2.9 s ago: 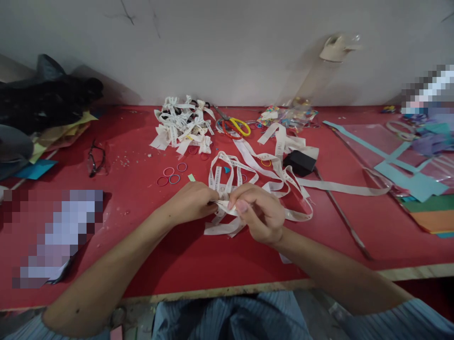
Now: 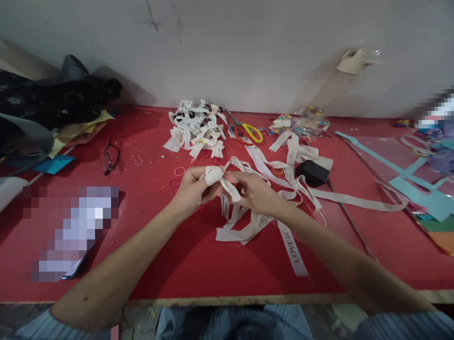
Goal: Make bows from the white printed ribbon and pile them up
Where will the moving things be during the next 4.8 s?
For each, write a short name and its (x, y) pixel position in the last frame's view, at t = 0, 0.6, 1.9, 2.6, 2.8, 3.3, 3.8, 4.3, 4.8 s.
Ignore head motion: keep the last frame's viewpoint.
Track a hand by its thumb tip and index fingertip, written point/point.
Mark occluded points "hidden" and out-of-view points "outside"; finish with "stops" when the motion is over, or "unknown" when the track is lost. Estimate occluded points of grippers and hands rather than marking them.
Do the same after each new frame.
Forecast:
white printed ribbon bow: (219, 180) (225, 184) (232, 184) (233, 184) (232, 184) (228, 182) stops
light blue elastic band: hidden (249, 189) (251, 186) (255, 188) (251, 185) (240, 188) (247, 183) (241, 182) (237, 179)
left hand: (226, 169)/(231, 190) (231, 183)/(240, 185) (242, 181)/(245, 180) (241, 178)/(246, 184) (242, 181)/(249, 177) (240, 175)/(249, 172) (234, 175)/(241, 168) (239, 178)/(241, 171) (235, 175)/(241, 174)
right hand: (224, 195)/(224, 191) (243, 188)/(243, 192) (245, 187)/(246, 181) (246, 187)/(247, 181) (247, 186)/(256, 185) (237, 193)/(236, 190) (241, 188)/(243, 186) (242, 188)/(236, 188) (240, 188)/(230, 181)

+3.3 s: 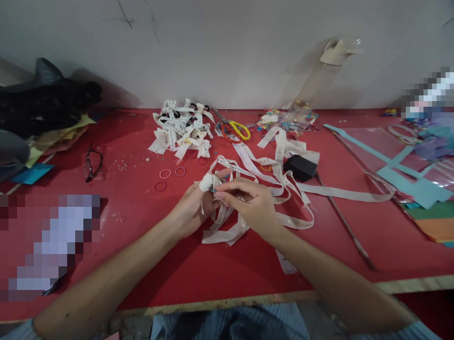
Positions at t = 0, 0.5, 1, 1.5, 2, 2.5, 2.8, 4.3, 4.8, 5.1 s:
light blue elastic band: (214, 190) (218, 185) (216, 183) (215, 180) (219, 176) (213, 184) (215, 178) hidden hidden hidden
left hand: (221, 175)/(231, 172) (215, 176)/(222, 168) (219, 179)/(223, 171) (215, 176)/(222, 174) (218, 174)/(216, 191) (216, 176)/(224, 167) (211, 175)/(226, 173) (217, 182)/(231, 182) (221, 181)/(234, 185) (219, 183)/(229, 187)
right hand: (218, 194)/(217, 191) (221, 188)/(224, 186) (224, 188)/(217, 189) (222, 189)/(212, 182) (223, 189)/(220, 167) (219, 192)/(212, 190) (222, 188)/(215, 175) (223, 192)/(212, 184) (228, 187)/(225, 180) (218, 196)/(211, 192)

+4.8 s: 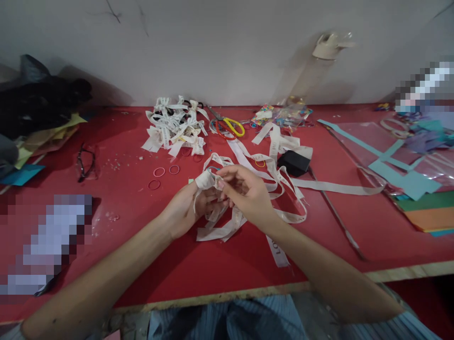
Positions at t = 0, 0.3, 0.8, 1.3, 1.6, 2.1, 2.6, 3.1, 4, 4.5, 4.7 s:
left hand: (214, 177)/(226, 181) (212, 180)/(221, 184) (209, 179)/(224, 175) (211, 177)/(222, 169) (206, 181)/(215, 174) (209, 180)/(223, 177) unknown
right hand: (220, 184)/(217, 176) (211, 192)/(203, 189) (212, 191)/(202, 182) (212, 192)/(206, 186) (213, 190)/(206, 188) (216, 191)/(208, 193) (218, 192)/(214, 199) (214, 191)/(208, 193) (206, 194)/(201, 189) (209, 192)/(205, 188) (210, 191)/(206, 194)

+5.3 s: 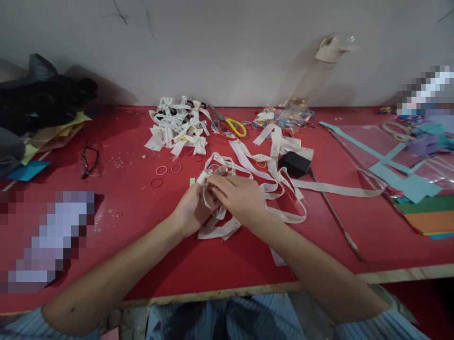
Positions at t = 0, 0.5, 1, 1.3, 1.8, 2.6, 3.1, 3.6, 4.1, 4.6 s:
left hand: (211, 174)/(226, 169) (211, 174)/(219, 179) (208, 177)/(216, 178) (207, 176)/(221, 176) (208, 175)/(217, 176) (210, 174)/(221, 177) (210, 170)/(223, 174) (211, 173)/(218, 179) (208, 174)/(217, 177) (211, 175)/(227, 165)
right hand: (213, 188)/(208, 184) (211, 191)/(211, 196) (211, 194)/(209, 198) (211, 196)/(206, 198) (210, 192)/(205, 195) (216, 188)/(210, 192) (217, 188)/(216, 197) (217, 192)/(212, 203) (217, 188)/(211, 196) (215, 194)/(210, 199)

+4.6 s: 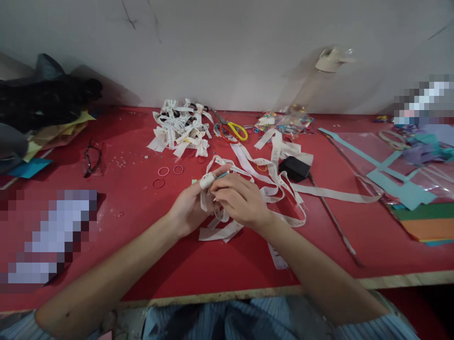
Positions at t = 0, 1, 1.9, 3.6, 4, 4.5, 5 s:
white printed ribbon bow: (207, 181) (204, 176) (209, 175) (211, 180) (211, 178) (224, 171) (220, 174)
left hand: (215, 177)/(230, 167) (211, 171)/(226, 174) (212, 174)/(226, 177) (216, 184)/(219, 168) (213, 186)/(217, 194) (219, 187)/(224, 184) (220, 182)/(220, 164)
right hand: (217, 195)/(213, 201) (216, 188)/(205, 183) (221, 186)/(209, 182) (220, 183)/(220, 182) (219, 180)/(219, 184) (233, 171)/(232, 173) (228, 177)/(228, 177)

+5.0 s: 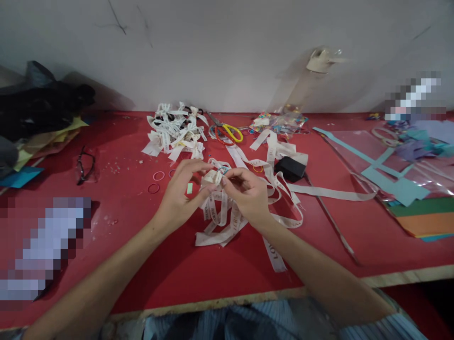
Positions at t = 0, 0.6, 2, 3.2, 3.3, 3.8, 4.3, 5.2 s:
white printed ribbon bow: (215, 178) (210, 192) (210, 192) (204, 189) (203, 189) (201, 189) (203, 191) (210, 196)
left hand: (214, 186)/(214, 168) (215, 200)/(215, 186) (203, 191)/(217, 182) (202, 183)/(204, 182) (204, 182)/(204, 181) (206, 182)/(203, 182) (207, 183)/(209, 180) (202, 193)/(209, 186)
right hand: (223, 180)/(223, 180) (218, 192)/(218, 193) (214, 187)/(216, 189) (214, 188)/(211, 186) (213, 193)/(208, 190) (208, 201)/(201, 206) (209, 197)/(208, 191) (219, 190)/(218, 182)

